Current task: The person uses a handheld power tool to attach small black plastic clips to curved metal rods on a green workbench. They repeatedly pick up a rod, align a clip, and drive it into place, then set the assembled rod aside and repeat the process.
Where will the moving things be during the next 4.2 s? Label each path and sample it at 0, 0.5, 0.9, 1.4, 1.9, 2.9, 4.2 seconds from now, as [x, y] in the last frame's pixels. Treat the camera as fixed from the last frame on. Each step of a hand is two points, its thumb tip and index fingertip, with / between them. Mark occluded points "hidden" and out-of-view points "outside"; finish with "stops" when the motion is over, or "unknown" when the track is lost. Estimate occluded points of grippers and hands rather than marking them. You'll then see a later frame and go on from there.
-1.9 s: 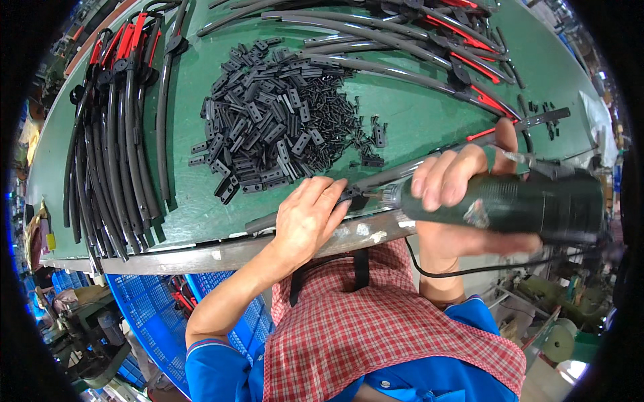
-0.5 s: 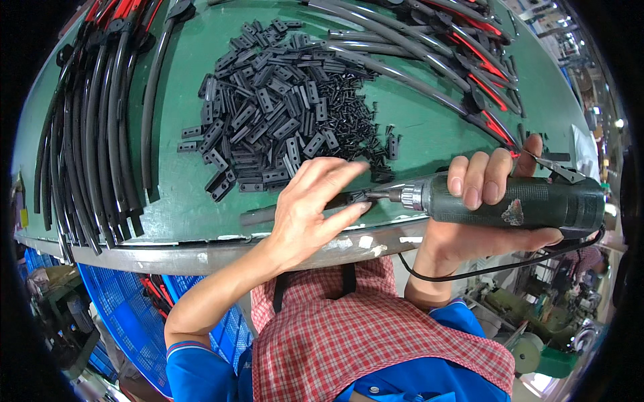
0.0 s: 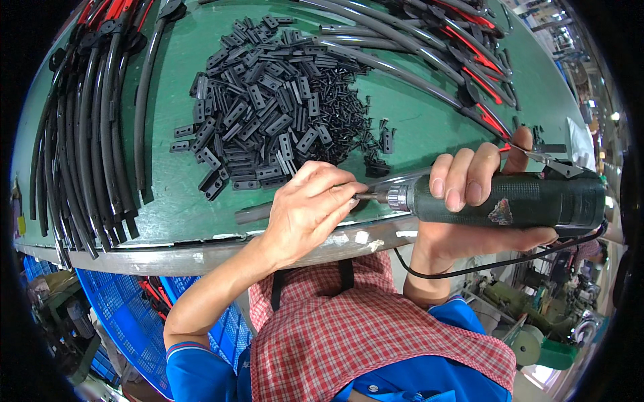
dark green electric screwdriver: [498, 201] [496, 215] [456, 237] [491, 204] [462, 191] [461, 190] [503, 178]
curved gray rod with red lever: [413, 179] [406, 177] [385, 176] [411, 179] [70, 71] [61, 71] [61, 71]
curved gray rod with red lever: hidden hidden hidden hidden hidden [423, 68] [421, 153]
small black screw: [357, 196] [342, 199] hidden hidden hidden hidden hidden
left hand: [349, 206]/[358, 187] [333, 206]/[336, 178] [334, 210]/[336, 187] [320, 210]/[351, 184] [67, 121]/[60, 111] [306, 84]/[303, 76] [359, 133]/[351, 129]
right hand: [554, 248]/[522, 116] [540, 289]/[510, 111] [468, 312]/[413, 116] [527, 216]/[491, 153] [490, 190]/[464, 161] [480, 191]/[457, 166] [537, 196]/[505, 123]

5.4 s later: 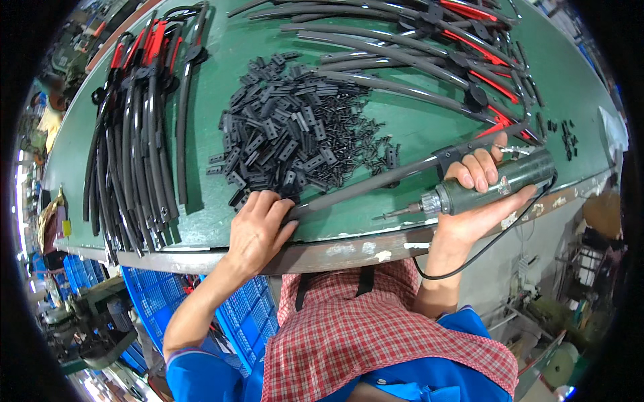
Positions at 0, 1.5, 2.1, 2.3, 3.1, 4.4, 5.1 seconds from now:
dark green electric screwdriver: [488, 186] [442, 215] [443, 214] [443, 215] [474, 251] [455, 201] [419, 210]
curved gray rod with red lever: [421, 167] [399, 202] [399, 202] [403, 201] [414, 199] [401, 199] [380, 210]
small black plastic clip: hidden hidden [305, 184] [342, 224] [350, 220] [332, 222] [335, 223]
left hand: [295, 224]/[291, 202] [312, 178]/[295, 158] [303, 203]/[312, 169] [325, 232]/[337, 211] [347, 229]/[345, 214] [343, 221]/[343, 196] [300, 186]/[313, 184]
right hand: [536, 189]/[504, 134] [483, 209]/[435, 169] [482, 207]/[434, 170] [482, 206]/[433, 170] [520, 319]/[489, 142] [530, 253]/[467, 108] [482, 283]/[437, 109]

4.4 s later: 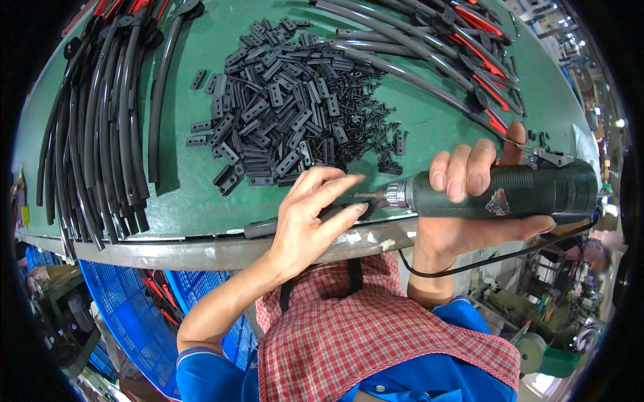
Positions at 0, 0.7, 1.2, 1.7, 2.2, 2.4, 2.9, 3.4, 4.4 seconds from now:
dark green electric screwdriver: [495, 192] [481, 197] [481, 192] [500, 236] [421, 287] [479, 186] [481, 221] [501, 203] [476, 208]
curved gray rod with red lever: [415, 187] [395, 197] [395, 197] [411, 197] [407, 192] [417, 194] [413, 193] [427, 189] [83, 51]
small black plastic clip: [347, 208] [351, 209] [353, 209] [353, 210] [353, 212] [362, 210] [356, 212] hidden hidden
small black screw: hidden [320, 169] [322, 184] [344, 217] hidden hidden hidden hidden hidden
left hand: [353, 207]/[355, 179] [309, 165]/[321, 164] [314, 175]/[329, 176] [339, 224]/[341, 198] [342, 225]/[341, 202] [343, 226]/[343, 202] [340, 226]/[340, 203] [339, 218]/[366, 196] [314, 4]/outside
right hand: [554, 239]/[516, 112] [528, 263]/[505, 107] [543, 244]/[517, 109] [542, 304]/[514, 132] [403, 300]/[374, 230] [539, 227]/[487, 126] [525, 286]/[483, 144] [548, 205]/[521, 144] [494, 207]/[476, 178]

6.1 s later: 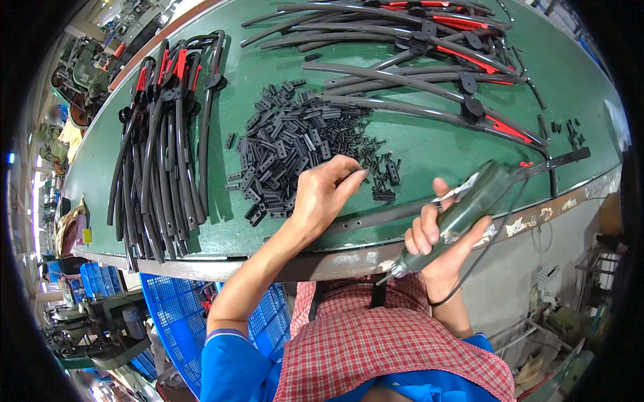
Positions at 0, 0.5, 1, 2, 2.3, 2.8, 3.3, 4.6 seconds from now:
dark green electric screwdriver: [455, 219] [483, 195] [487, 188] [445, 208] [445, 206] [460, 201] [399, 234] [426, 195]
curved gray rod with red lever: [418, 207] [418, 207] [418, 207] [418, 207] [418, 207] [405, 209] [391, 211] [381, 205]
small black plastic clip: hidden hidden hidden [320, 143] [334, 198] [354, 219] [361, 220] [349, 220]
small black screw: [365, 172] [369, 195] [367, 202] [355, 268] [358, 267] hidden hidden hidden
left hand: [358, 179]/[356, 173] [360, 192]/[369, 188] [362, 200]/[375, 194] [318, 142]/[330, 133] [330, 209]/[336, 184] [349, 230]/[354, 208] [354, 233]/[358, 210] [339, 213]/[342, 202]
right hand: [494, 221]/[435, 178] [538, 243]/[500, 119] [537, 208]/[502, 132] [483, 200]/[438, 170] [484, 196]/[437, 167] [508, 206]/[451, 153] [403, 300]/[395, 141] [497, 246]/[435, 104]

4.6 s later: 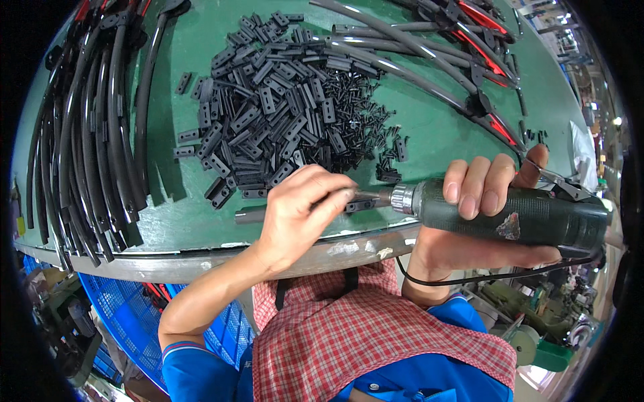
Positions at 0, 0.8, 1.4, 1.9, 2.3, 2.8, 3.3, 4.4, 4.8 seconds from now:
dark green electric screwdriver: [503, 214] [517, 217] [462, 288] [490, 229] [457, 199] [455, 205] [455, 207] [450, 210] [450, 216]
curved gray rod with red lever: [408, 196] [419, 198] [398, 202] [428, 191] hidden [44, 94] stops
curved gray rod with red lever: hidden hidden hidden hidden hidden [458, 83] [436, 131] [405, 193] [405, 193]
small black plastic clip: [357, 206] [353, 207] [356, 207] [341, 204] hidden hidden hidden hidden hidden
left hand: [345, 196]/[348, 183] [335, 211]/[344, 180] [342, 220]/[346, 195] [319, 219]/[321, 186] [39, 140]/[38, 134] [377, 47]/[386, 35] [410, 150]/[395, 145] [401, 186]/[405, 166] [396, 150]/[396, 143]
right hand: [556, 274]/[540, 132] [562, 271]/[546, 137] [485, 325]/[439, 179] [527, 233]/[498, 184] [486, 195]/[462, 170] [480, 200]/[453, 176] [477, 204]/[456, 178] [482, 217]/[434, 165] [482, 224]/[435, 170]

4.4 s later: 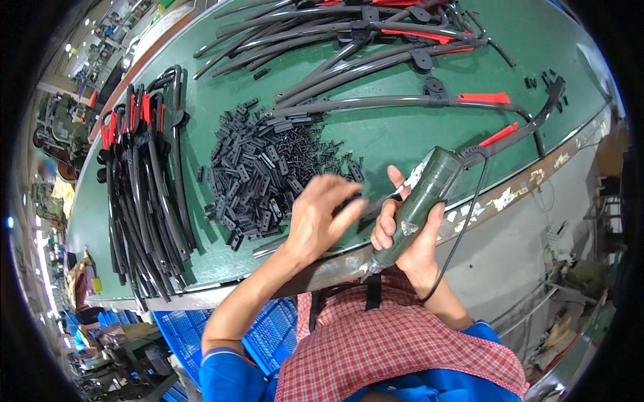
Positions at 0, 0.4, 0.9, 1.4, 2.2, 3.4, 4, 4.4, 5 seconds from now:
dark green electric screwdriver: [416, 208] [417, 213] [444, 182] [434, 171] [433, 196] [386, 236] [422, 189] [415, 204] [386, 213]
curved gray rod with red lever: [402, 196] [402, 196] [402, 196] [402, 196] [402, 196] [389, 208] [399, 207] stops
small black plastic clip: hidden hidden hidden hidden [358, 198] [339, 225] [341, 224] [332, 226] [330, 229]
small black screw: hidden hidden [318, 201] [312, 206] [338, 266] hidden hidden hidden hidden
left hand: [359, 201]/[357, 183] [351, 171]/[348, 166] [315, 206]/[323, 199] [315, 209]/[330, 201] [353, 204]/[355, 186] [339, 234]/[333, 221] [342, 234]/[335, 222] [333, 232]/[324, 205] [335, 234]/[329, 223]
right hand: [452, 203]/[391, 170] [453, 210]/[393, 174] [511, 220]/[435, 107] [506, 186]/[434, 95] [473, 184]/[421, 156] [427, 320]/[371, 127] [476, 228]/[397, 108] [482, 264]/[410, 108] [461, 275]/[376, 114]

